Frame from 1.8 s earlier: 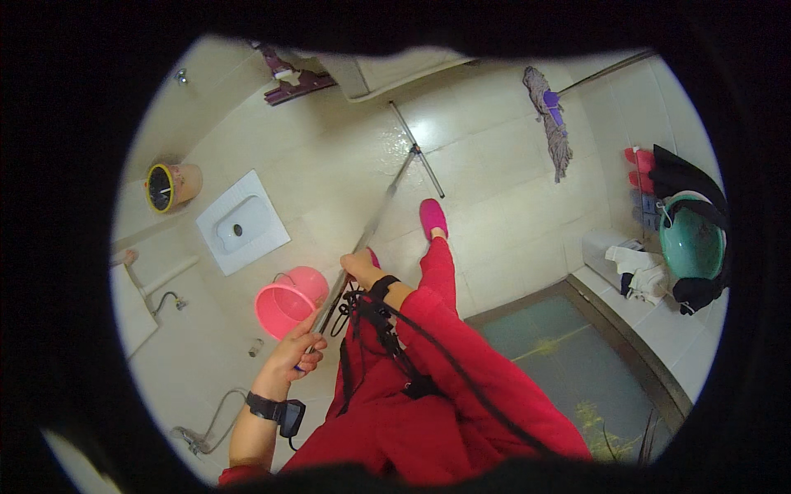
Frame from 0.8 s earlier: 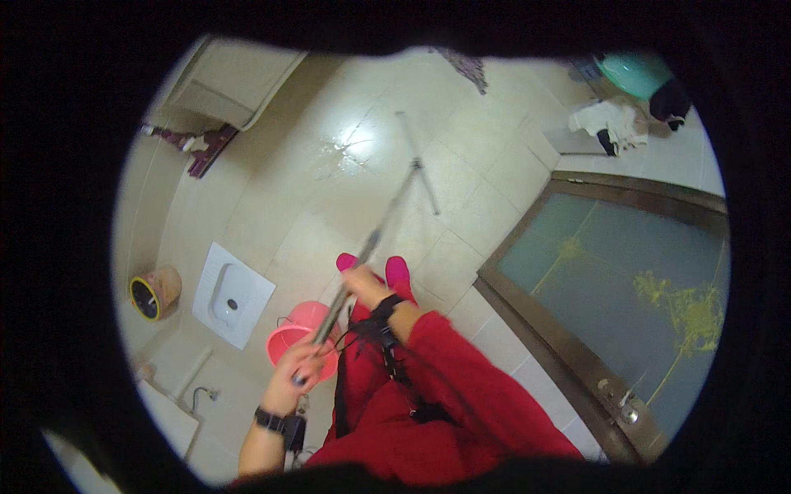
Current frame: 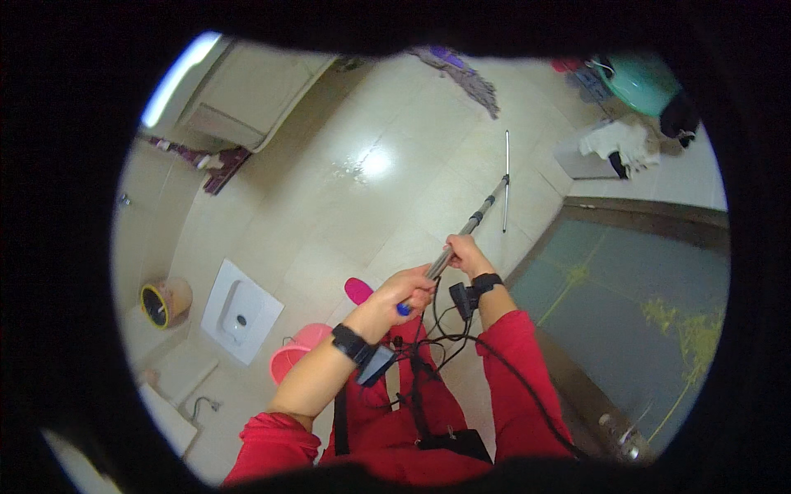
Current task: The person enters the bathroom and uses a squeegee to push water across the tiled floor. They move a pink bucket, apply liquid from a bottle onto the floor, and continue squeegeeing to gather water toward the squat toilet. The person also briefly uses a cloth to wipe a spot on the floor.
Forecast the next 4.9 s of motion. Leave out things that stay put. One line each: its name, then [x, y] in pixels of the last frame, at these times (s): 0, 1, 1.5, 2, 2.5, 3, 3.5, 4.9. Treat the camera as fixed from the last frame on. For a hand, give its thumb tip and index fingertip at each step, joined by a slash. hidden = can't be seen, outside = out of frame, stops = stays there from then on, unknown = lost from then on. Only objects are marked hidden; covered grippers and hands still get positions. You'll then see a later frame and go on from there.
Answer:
long-handled metal floor squeegee: [473, 222] [239, 196] [250, 288] [199, 268] [214, 274] [249, 292] [291, 241] [263, 400]
left hand: [431, 286]/[441, 267] [232, 263]/[237, 245] [244, 402]/[253, 384] [216, 372]/[219, 378] [224, 377]/[226, 381] [241, 416]/[249, 393] [269, 354]/[271, 330] [250, 479]/[249, 455]
right hand: [446, 240]/[444, 243] [255, 206]/[263, 209] [277, 330]/[288, 327] [232, 306]/[244, 297] [253, 311]/[263, 304] [266, 334]/[274, 339] [300, 274]/[308, 282] [265, 410]/[268, 415]

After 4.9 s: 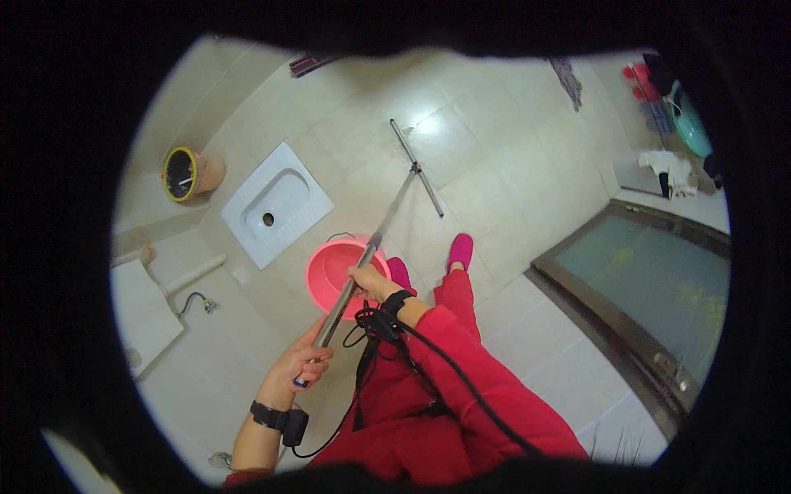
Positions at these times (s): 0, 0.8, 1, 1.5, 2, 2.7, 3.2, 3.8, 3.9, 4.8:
long-handled metal floor squeegee: [374, 242] [427, 290] [394, 276] [469, 281] [357, 255] [426, 289] [343, 330] [212, 406] [219, 412] [275, 315]
left hand: [326, 355]/[326, 318] [354, 357]/[369, 326] [320, 372]/[329, 336] [409, 358]/[419, 325] [305, 358]/[307, 324] [369, 360]/[381, 332] [322, 430]/[315, 405] [264, 479]/[252, 461] [259, 470]/[249, 454] [324, 392]/[319, 389]
right hand: [347, 271]/[347, 279] [378, 301]/[381, 300] [344, 286]/[345, 293] [434, 290]/[431, 299] [332, 268]/[332, 272] [403, 290]/[406, 298] [346, 334]/[348, 336] [244, 396]/[248, 389] [254, 367]/[257, 363] [363, 262]/[365, 258]

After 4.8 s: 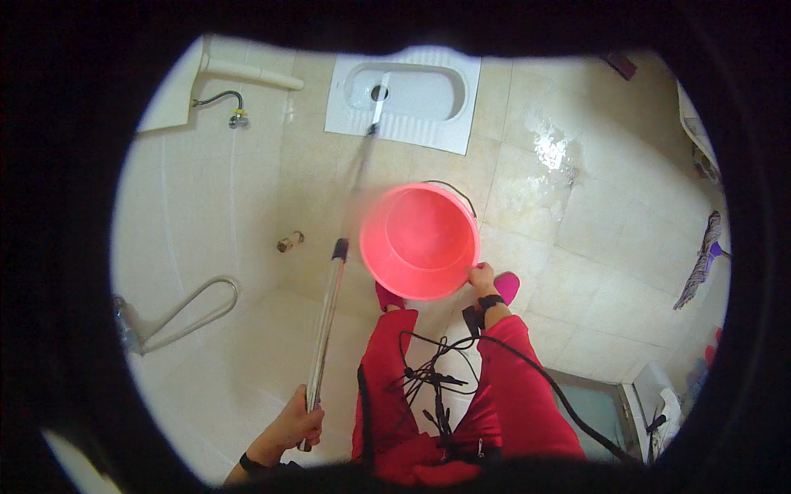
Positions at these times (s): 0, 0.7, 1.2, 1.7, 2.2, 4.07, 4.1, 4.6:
long-handled metal floor squeegee: [340, 249] [355, 277] [521, 287] [507, 278] [342, 452] [327, 367] [319, 374] [353, 401]
pink plastic bucket: [420, 241] [504, 257] [599, 300] [606, 314] [608, 305] stops
left hand: [324, 415]/[318, 404] [347, 406]/[343, 400] [490, 463]/[482, 452] [463, 469]/[457, 457] outside [396, 340]/[399, 349] [388, 344]/[391, 353] [405, 385]/[402, 382]
right hand: [462, 266]/[465, 264] [551, 280]/[552, 280] [595, 347]/[595, 346] [593, 357]/[592, 357] [613, 356]/[608, 356] outside outside [411, 466]/[404, 471]

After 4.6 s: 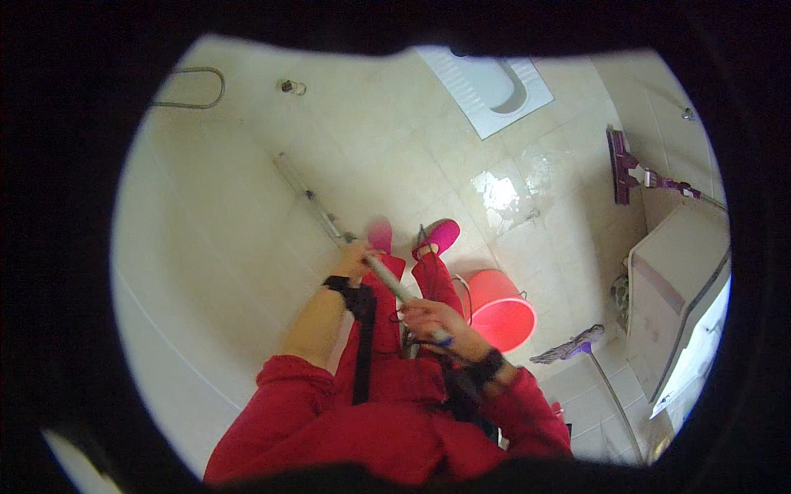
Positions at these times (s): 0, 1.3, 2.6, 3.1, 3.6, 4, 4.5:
long-handled metal floor squeegee: [350, 238] [460, 258] [488, 134] [416, 41] outside [496, 18] [652, 174]
left hand: [377, 254]/[375, 251] [485, 266]/[484, 270] [487, 154]/[486, 159] [422, 72]/[422, 78] [446, 27]/[441, 29] [468, 53]/[462, 50] [649, 182]/[645, 179]
right hand: [417, 307]/[411, 310] [518, 372]/[504, 373] [547, 256]/[548, 267] [495, 96]/[490, 90] [477, 10]/[465, 2] [541, 62]/[520, 49] [660, 200]/[633, 191]

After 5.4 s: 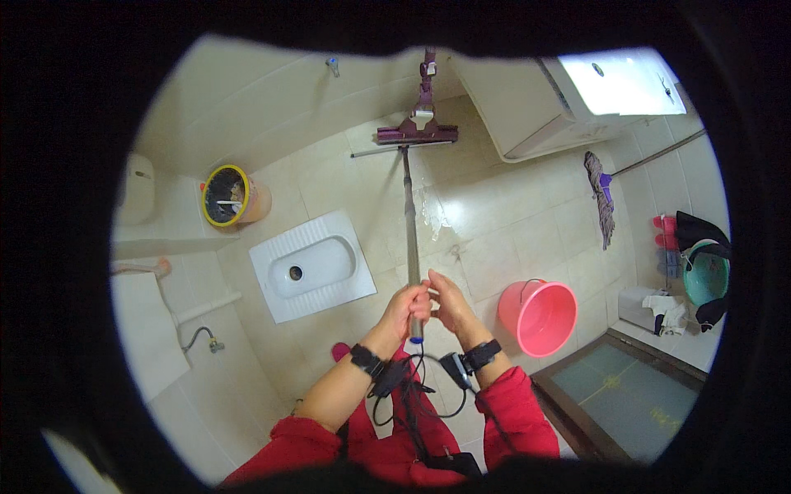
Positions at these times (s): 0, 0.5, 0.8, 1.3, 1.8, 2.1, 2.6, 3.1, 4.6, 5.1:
long-handled metal floor squeegee: [410, 212] [372, 218] [358, 234] [290, 273] [269, 260] [255, 336] [238, 306] [231, 358] [370, 448] [385, 447]
left hand: [422, 288]/[421, 290] [366, 306]/[367, 303] [338, 329]/[343, 320] [272, 383]/[275, 380] [255, 351]/[260, 338] [234, 430]/[240, 413] [222, 396]/[227, 385] [168, 447]/[172, 430] [87, 182]/[91, 181] [91, 179]/[94, 177]
right hand: [432, 271]/[426, 275] [381, 256]/[393, 246] [351, 266]/[355, 269] [289, 316]/[303, 310] [276, 297]/[285, 296] [263, 362]/[272, 363] [260, 327]/[263, 323] [229, 369]/[232, 371] [386, 471]/[372, 471] [400, 467]/[389, 467]

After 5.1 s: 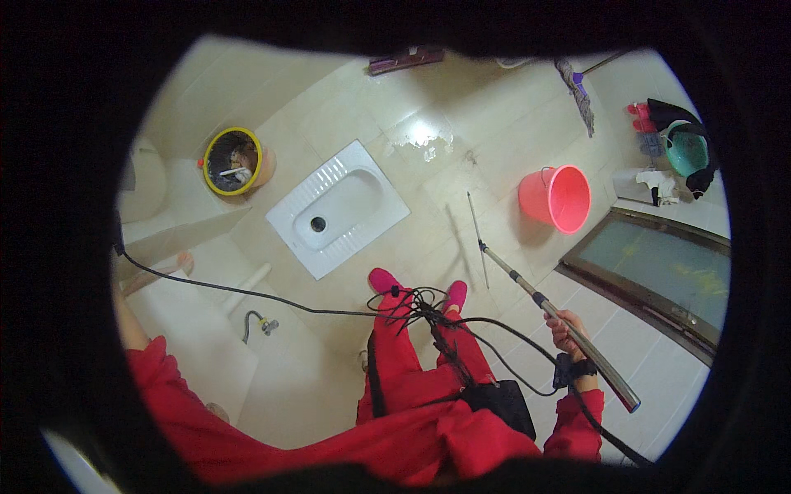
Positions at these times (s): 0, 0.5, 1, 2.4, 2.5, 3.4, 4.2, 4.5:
long-handled metal floor squeegee: [540, 300] [547, 289] [545, 257] [555, 281] [559, 287] [567, 275] [533, 257] [533, 255]
pale yellow wiping cloth: hidden hidden hidden [92, 123] [211, 128] [481, 158] [468, 151] [473, 161]
left hand: [94, 167]/[96, 166] [93, 166]/[91, 167] [57, 185]/[53, 185] [74, 162]/[72, 156] [175, 151]/[174, 147] [475, 156]/[470, 146] [468, 163]/[472, 154] [471, 170]/[475, 166]
right hand: [560, 311]/[551, 316] [566, 304]/[557, 308] [569, 266]/[562, 272] [576, 294]/[566, 297] [575, 299]/[566, 301] [584, 287]/[580, 280] [564, 281]/[561, 286] [559, 281]/[556, 288]

